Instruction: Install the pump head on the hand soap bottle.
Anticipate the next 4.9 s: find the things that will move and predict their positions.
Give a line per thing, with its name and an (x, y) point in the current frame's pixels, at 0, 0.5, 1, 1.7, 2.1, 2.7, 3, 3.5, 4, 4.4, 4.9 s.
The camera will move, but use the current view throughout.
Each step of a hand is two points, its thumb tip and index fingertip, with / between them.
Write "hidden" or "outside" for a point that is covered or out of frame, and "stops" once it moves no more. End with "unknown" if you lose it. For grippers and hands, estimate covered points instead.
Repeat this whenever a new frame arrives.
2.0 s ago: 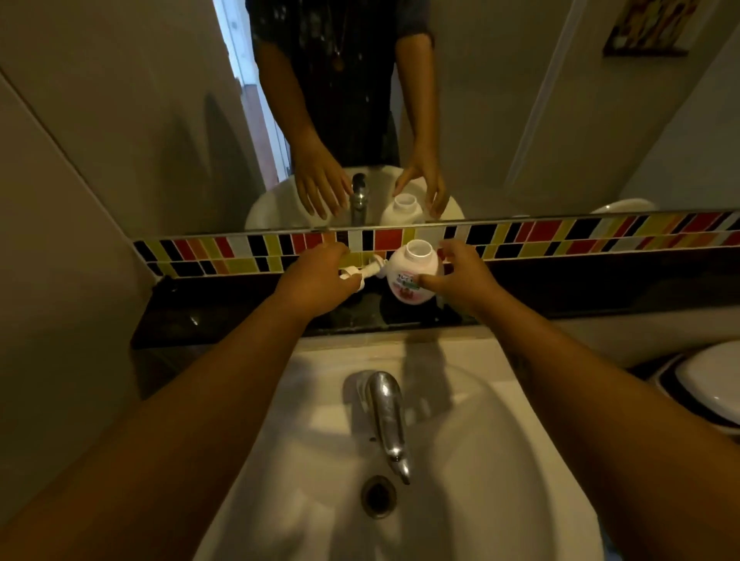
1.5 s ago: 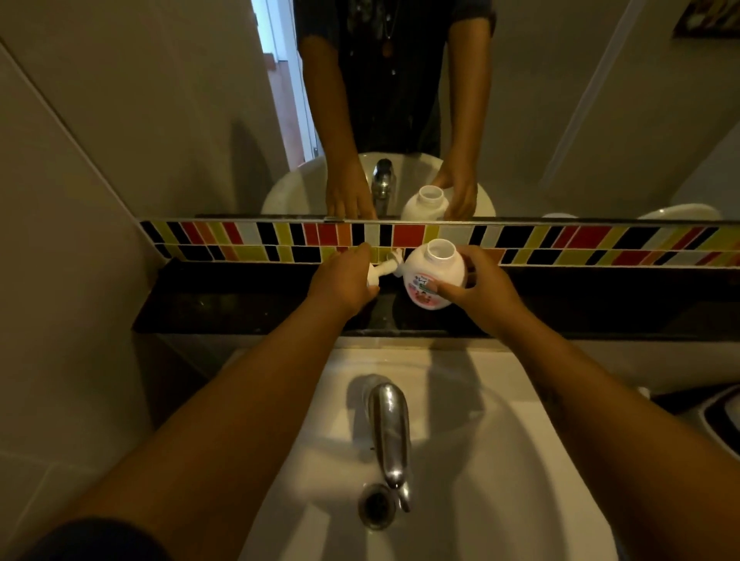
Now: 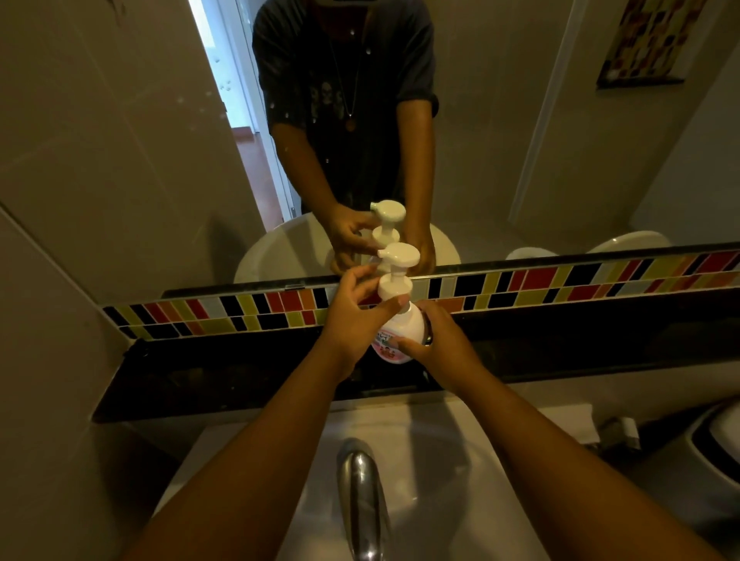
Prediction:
white hand soap bottle with pink label: (398, 335) (396, 338) (395, 340) (371, 351) (371, 350) (370, 348) stops
white pump head: (397, 272) (401, 290) (401, 292) (377, 303) (379, 301) stops
left hand: (403, 297)/(378, 266) (403, 317)/(391, 282) (394, 341)/(388, 304) (372, 357)/(363, 318) (373, 354)/(365, 317) (373, 353)/(365, 319) (376, 350)/(367, 317) stops
right hand: (390, 338)/(408, 305) (391, 338)/(409, 306) (392, 315)/(395, 281) (361, 332)/(364, 300) (362, 332)/(373, 291) (357, 330)/(381, 294) (359, 323)/(380, 290) (363, 329)/(371, 293) (363, 330)/(384, 290) (366, 342)/(378, 301) (372, 332)/(377, 293)

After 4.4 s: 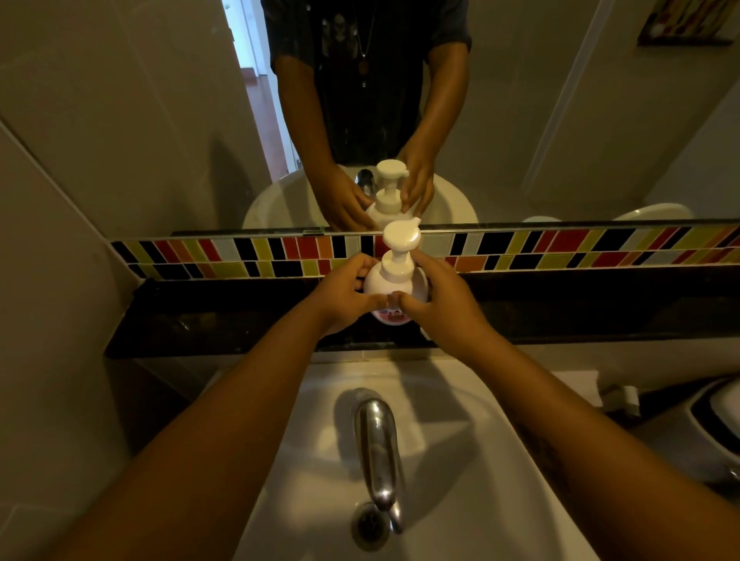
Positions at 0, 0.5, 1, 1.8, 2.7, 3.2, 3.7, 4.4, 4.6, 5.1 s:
left hand: (399, 297)/(386, 265) (398, 299)/(387, 265) (397, 299)/(386, 266) (396, 298)/(385, 264) (397, 296)/(387, 266) (397, 296)/(386, 265) (401, 294)/(391, 264) (396, 293)/(387, 262) (395, 293)/(387, 262) (396, 291)/(386, 249)
right hand: (390, 292)/(403, 251) (395, 283)/(401, 243) (393, 279)/(392, 241) (392, 277)/(413, 246) (386, 272)/(398, 243) (388, 270)/(395, 245) (390, 274)/(409, 220) (403, 253)/(403, 214) (407, 252)/(400, 217) (399, 257)/(410, 200)

